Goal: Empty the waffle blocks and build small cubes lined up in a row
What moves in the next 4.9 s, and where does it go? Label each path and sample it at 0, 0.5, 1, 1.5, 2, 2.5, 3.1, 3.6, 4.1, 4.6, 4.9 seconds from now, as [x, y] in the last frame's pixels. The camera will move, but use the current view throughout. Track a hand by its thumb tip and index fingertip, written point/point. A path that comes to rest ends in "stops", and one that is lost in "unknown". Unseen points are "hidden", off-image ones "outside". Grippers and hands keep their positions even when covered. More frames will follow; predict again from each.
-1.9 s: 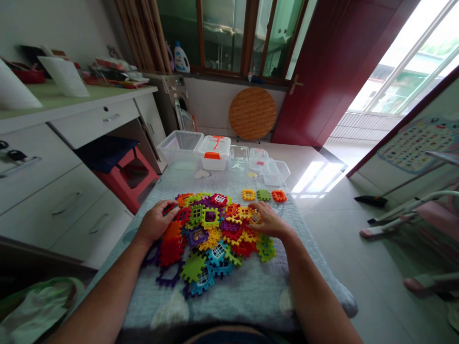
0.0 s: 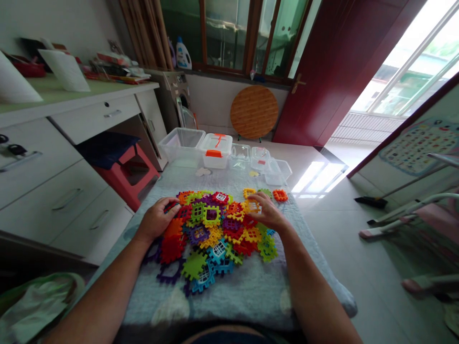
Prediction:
yellow waffle block with white window: [253, 206] [250, 206] [257, 209] [257, 209] [257, 198] [249, 193] stops
left hand: [179, 206]/[179, 203] [179, 206]/[179, 203] [179, 206]/[179, 203] [179, 206]/[179, 203] [179, 206]/[179, 203] [179, 206]/[179, 203] [179, 206]/[179, 203] [179, 205]/[179, 204] [179, 199]/[177, 196] [225, 192]/[222, 194] [228, 199]/[217, 206]
right hand: [250, 214]/[247, 200] [253, 215]/[243, 207] [254, 216]/[252, 205] [255, 217]/[254, 207] [256, 205]/[254, 192] [249, 201]/[248, 189] [255, 206]/[252, 196] [255, 219]/[245, 209] [261, 210]/[255, 204] [268, 215]/[263, 215] [266, 217]/[264, 217]

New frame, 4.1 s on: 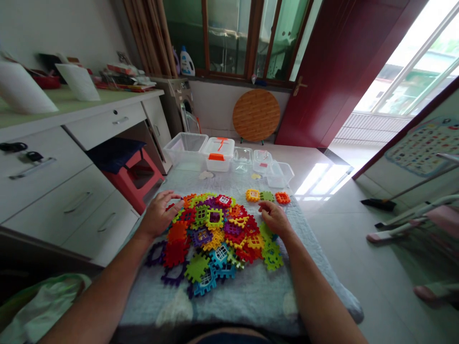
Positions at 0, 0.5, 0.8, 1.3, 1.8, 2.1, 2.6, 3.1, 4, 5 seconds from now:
solid lime green waffle block: [266, 231] [266, 231] [266, 231] [267, 228] [269, 230] [274, 220] [253, 220] [253, 217] [235, 216] [241, 218]
red waffle block with white window: [224, 201] [224, 201] [227, 206] [226, 214] [230, 217] stops
left hand: [183, 202]/[181, 199] [228, 194]/[225, 196] [230, 202]/[220, 209] [227, 207]/[223, 209] [232, 207]/[234, 207] [232, 212]/[234, 212] [234, 220]/[239, 218] [235, 208]/[236, 206] [229, 209]/[233, 203] [232, 222]/[248, 215]
right hand: [264, 212]/[257, 206] [270, 218]/[265, 217] [268, 219]/[266, 220] [265, 230]/[262, 224] [265, 227]/[265, 222] [268, 209]/[271, 208] [256, 216]/[254, 210] [252, 225]/[251, 211] [233, 222]/[235, 212] [265, 207]/[261, 204]

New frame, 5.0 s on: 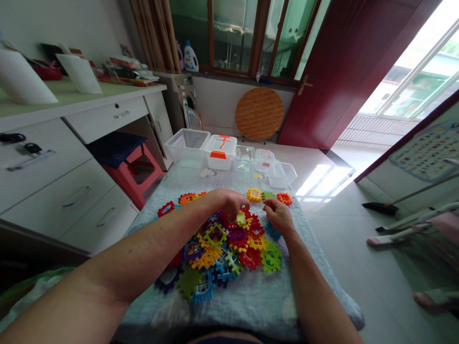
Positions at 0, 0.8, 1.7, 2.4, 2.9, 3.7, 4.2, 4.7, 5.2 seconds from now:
solid lime green waffle block: [241, 218] [242, 217] [242, 194] stops
left hand: [232, 223]/[248, 216] [233, 224]/[248, 214] [234, 201]/[239, 194] [233, 201]/[242, 193] [236, 201]/[243, 191] [186, 205]/[186, 196] [172, 199]/[171, 193] [199, 320]/[207, 247] [218, 284]/[219, 242]
right hand: [266, 208]/[262, 204] [267, 209]/[263, 205] [267, 209]/[262, 206] [267, 209]/[262, 206] [265, 210]/[261, 207] [260, 223]/[256, 221] [258, 220]/[256, 222] [257, 218]/[256, 219] [259, 226]/[259, 223]

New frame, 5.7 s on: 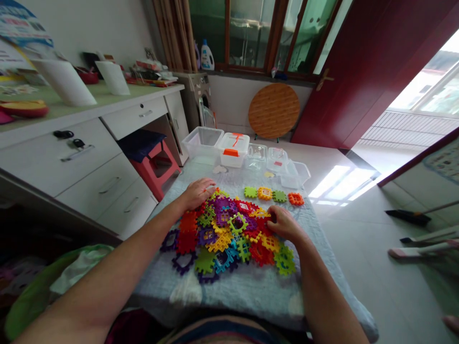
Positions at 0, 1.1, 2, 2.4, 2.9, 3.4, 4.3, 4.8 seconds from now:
red waffle block with white window: [244, 206] [244, 206] [245, 207] [245, 209] [283, 211] [281, 219] [240, 185] [234, 189]
left hand: [216, 189]/[217, 186] [196, 194]/[196, 195] [193, 198]/[192, 196] stops
right hand: [272, 223]/[272, 220] [283, 211]/[281, 209] [253, 217]/[250, 216] [250, 219]/[247, 212] [286, 221]/[284, 208] [277, 226]/[282, 219] [238, 192]/[242, 183] [235, 196]/[237, 187]

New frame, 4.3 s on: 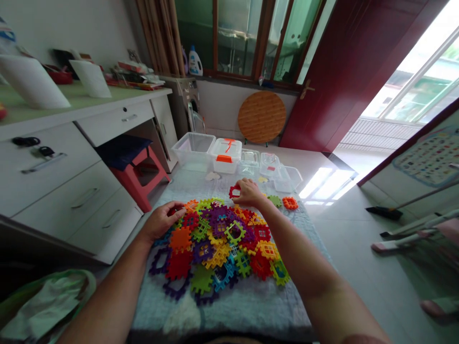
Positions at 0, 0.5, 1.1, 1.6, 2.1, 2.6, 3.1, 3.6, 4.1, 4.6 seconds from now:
left hand: [186, 211]/[185, 208] [187, 211]/[185, 208] [188, 207]/[185, 204] [224, 204]/[223, 206] [215, 201]/[215, 202] [177, 198]/[182, 201] [179, 201]/[182, 202] [181, 203]/[182, 202] [184, 205]/[183, 204] [187, 205]/[186, 204]
right hand: [233, 200]/[237, 190] [230, 204]/[232, 194] [246, 202]/[242, 202] [245, 222]/[238, 223] [254, 207]/[247, 202] [231, 202]/[227, 188] [240, 200]/[237, 185] [245, 205]/[237, 190] [272, 212]/[267, 203] [267, 228]/[263, 218]

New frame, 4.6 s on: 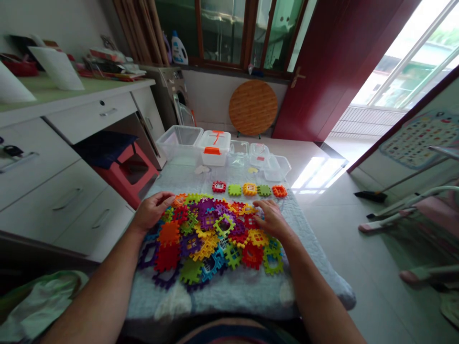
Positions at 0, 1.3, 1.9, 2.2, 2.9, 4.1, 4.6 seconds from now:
lime green open-frame waffle block: [224, 225] [224, 225] [224, 225] [227, 224] [234, 219] [273, 242] [271, 245]
yellow waffle block with lattice window: [258, 237] [258, 237] [258, 237] [258, 237] [258, 237] [258, 237] [266, 224]
right hand: [256, 216]/[252, 206] [257, 214]/[252, 210] [219, 234]/[224, 217] [224, 234]/[222, 212] [237, 222]/[240, 212] [276, 252]/[272, 235] [274, 224]/[270, 225]

